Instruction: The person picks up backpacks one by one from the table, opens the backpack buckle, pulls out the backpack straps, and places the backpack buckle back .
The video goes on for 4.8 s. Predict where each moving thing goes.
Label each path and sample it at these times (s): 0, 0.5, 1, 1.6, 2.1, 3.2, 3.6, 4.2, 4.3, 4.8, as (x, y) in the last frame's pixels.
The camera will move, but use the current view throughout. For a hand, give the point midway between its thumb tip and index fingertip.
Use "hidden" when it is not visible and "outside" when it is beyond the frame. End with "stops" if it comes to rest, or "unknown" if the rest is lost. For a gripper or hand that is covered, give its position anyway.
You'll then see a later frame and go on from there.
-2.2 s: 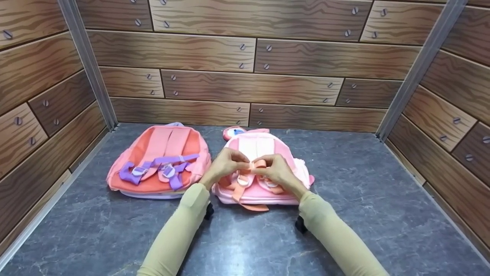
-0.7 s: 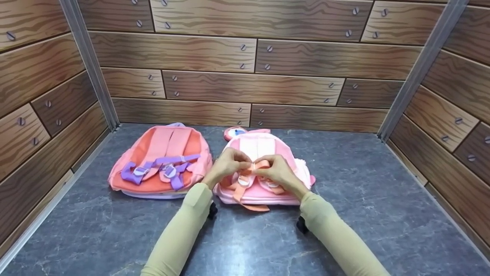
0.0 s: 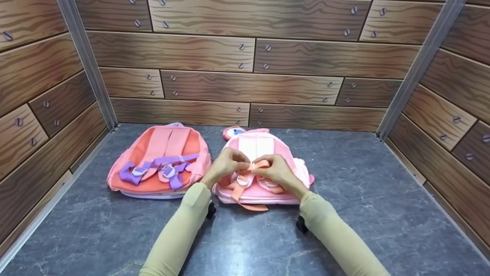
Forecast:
right hand: (260, 170) (261, 169) (263, 166) (271, 159) (279, 153) (274, 159) (265, 167) (261, 173) (260, 172) (260, 168)

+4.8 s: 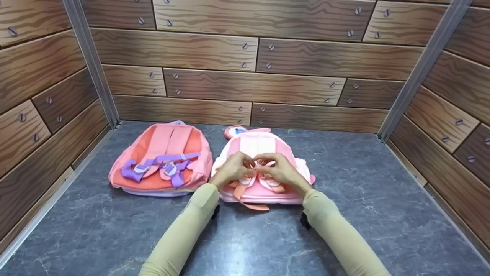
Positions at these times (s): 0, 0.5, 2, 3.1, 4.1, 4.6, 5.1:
left hand: (262, 173) (261, 174) (266, 165) stops
right hand: (262, 167) (262, 167) (267, 165) (272, 161) (279, 160) stops

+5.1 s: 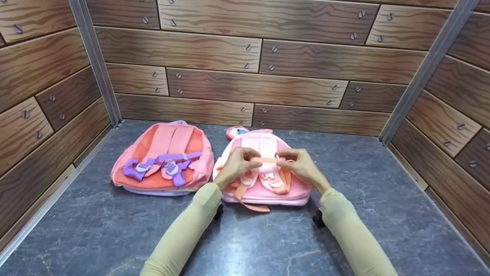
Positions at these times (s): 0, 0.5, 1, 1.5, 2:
left hand: (268, 164) (269, 163) (269, 170) (268, 173) (268, 174)
right hand: (282, 163) (287, 162) (293, 163) (295, 165) (293, 167)

